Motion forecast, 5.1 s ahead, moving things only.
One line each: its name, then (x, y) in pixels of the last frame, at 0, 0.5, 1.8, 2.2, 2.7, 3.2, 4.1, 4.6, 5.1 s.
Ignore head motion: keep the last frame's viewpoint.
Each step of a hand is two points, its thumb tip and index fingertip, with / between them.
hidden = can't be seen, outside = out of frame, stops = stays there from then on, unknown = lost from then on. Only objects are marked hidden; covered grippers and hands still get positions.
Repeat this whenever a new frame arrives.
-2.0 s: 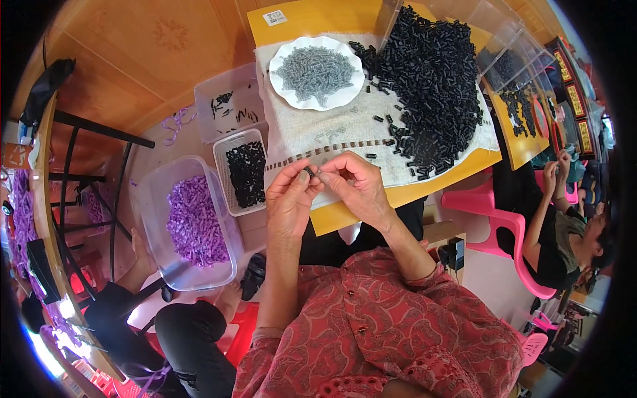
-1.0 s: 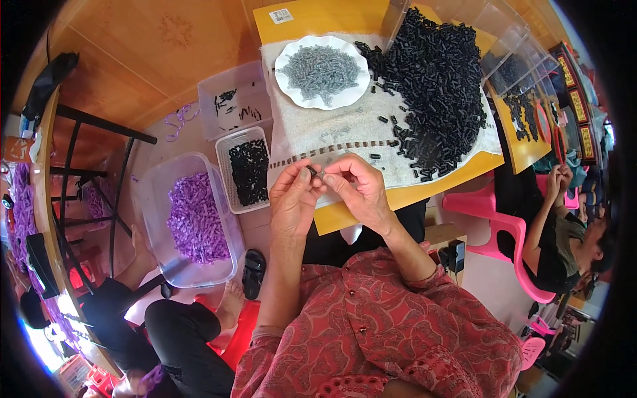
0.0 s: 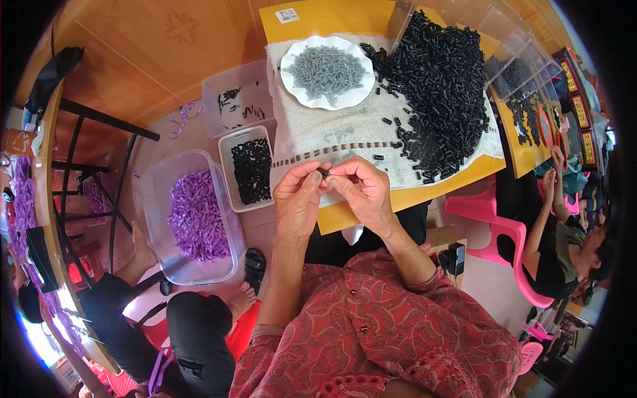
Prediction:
right hand: (334, 179)/(334, 176) (333, 180)/(335, 177) (332, 180)/(335, 177) (331, 180)/(335, 178) (333, 181)/(336, 179) (334, 182)/(340, 172) (330, 190)/(332, 176) (386, 161)/(387, 158) (358, 180)/(356, 174)

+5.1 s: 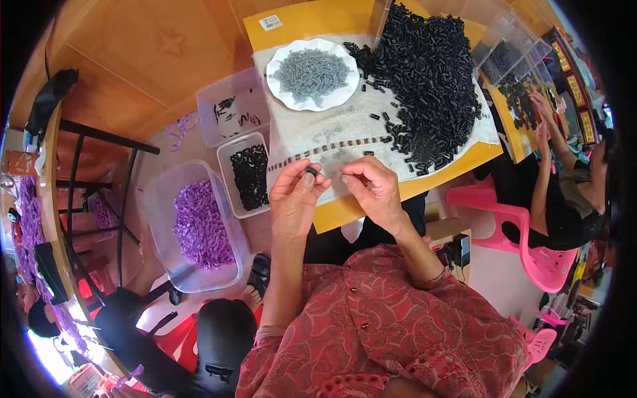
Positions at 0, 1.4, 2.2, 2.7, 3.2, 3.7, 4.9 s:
small black plastic piece: (311, 171) (334, 183) (319, 173) (310, 171) (313, 172) (312, 173) (326, 172)
left hand: (307, 179)/(306, 162) (332, 195)/(327, 171) (311, 177)/(314, 164) (303, 176)/(306, 163) (306, 175)/(308, 163) (305, 177)/(309, 164) (319, 175)/(323, 163)
right hand: (349, 178)/(346, 172) (362, 191)/(361, 184) (373, 179)/(371, 174) (382, 161)/(379, 152) (377, 159)/(376, 152) (373, 174)/(374, 170) (396, 156)/(393, 147)

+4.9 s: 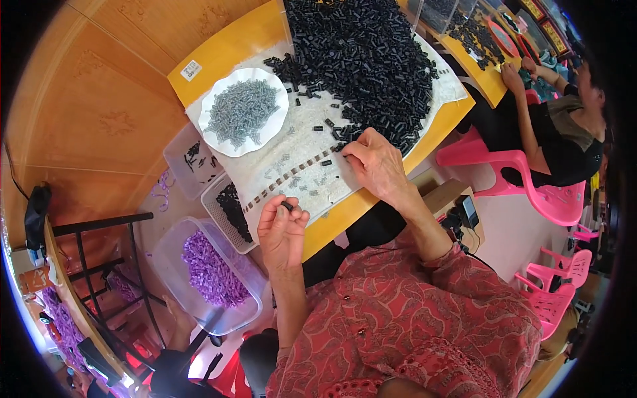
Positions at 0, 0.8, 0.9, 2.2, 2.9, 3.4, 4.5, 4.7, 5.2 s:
small black plastic piece: (287, 206) (303, 197) (301, 197) (302, 208) (299, 207) (300, 207) (299, 210) (301, 209) (297, 212)
left hand: (281, 211)/(281, 198) (294, 202)/(295, 187) (294, 202)/(294, 188) (295, 213)/(295, 200) (292, 210)/(291, 196) (294, 211)/(292, 196) (292, 212)/(292, 198) (294, 211)/(296, 197) (289, 214)/(290, 199)
right hand: (356, 157)/(349, 151) (327, 197)/(323, 191) (325, 199)/(321, 193) (313, 215)/(317, 210) (311, 213)/(314, 210) (310, 214)/(314, 209) (308, 217)/(311, 212) stops

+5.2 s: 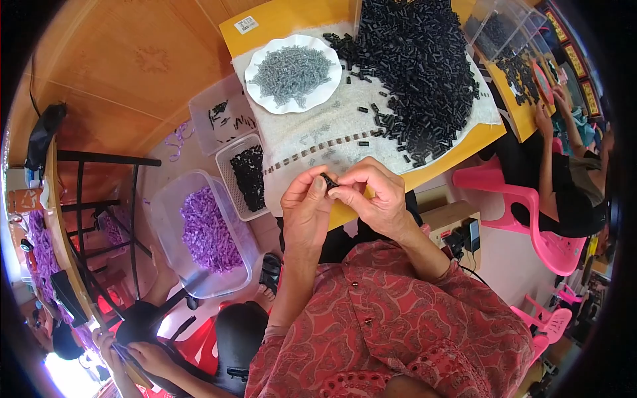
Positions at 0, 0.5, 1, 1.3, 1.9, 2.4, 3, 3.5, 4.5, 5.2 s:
small black plastic piece: (328, 181) (329, 181) (327, 180) (330, 183) (330, 185) (331, 178) (332, 179) (332, 181) (317, 176) (283, 167)
left hand: (319, 182)/(324, 167) (318, 181)/(324, 169) (315, 181)/(319, 169) (320, 184)/(324, 169) (323, 185)/(315, 156) (344, 199)/(326, 158) (342, 197)/(326, 162) (343, 198)/(328, 162) (309, 180)/(310, 166) (275, 174)/(277, 158)
right hand: (338, 190)/(346, 181) (334, 189)/(341, 173) (334, 189)/(342, 181) (337, 193)/(346, 179) (333, 198)/(330, 175) (336, 191)/(341, 177) (336, 192)/(343, 178) (336, 194)/(344, 181) (328, 183)/(332, 185) (324, 191)/(326, 202)

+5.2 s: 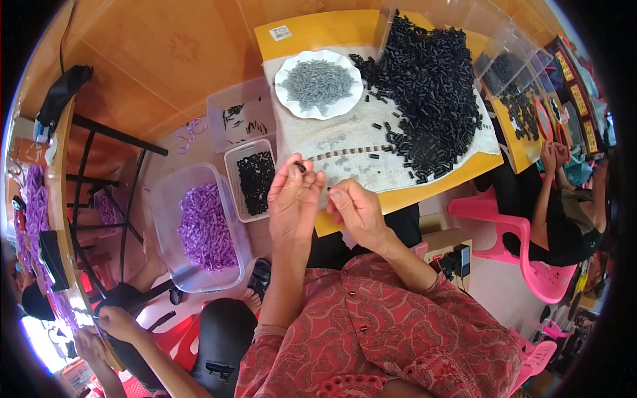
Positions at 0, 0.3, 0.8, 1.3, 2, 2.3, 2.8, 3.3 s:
small black plastic piece: (301, 166) (309, 169) (324, 172) stops
left hand: (292, 171)/(296, 157) (299, 172)/(305, 157) (312, 174)/(320, 157) (311, 175)/(318, 158) (314, 177)/(317, 162) stops
right hand: (336, 192)/(335, 204) (339, 185)/(332, 198) (343, 178)/(336, 194) (335, 179)/(333, 194) (330, 182)/(335, 189) (332, 181)/(329, 192) (333, 183)/(328, 192) (329, 186)/(330, 191)

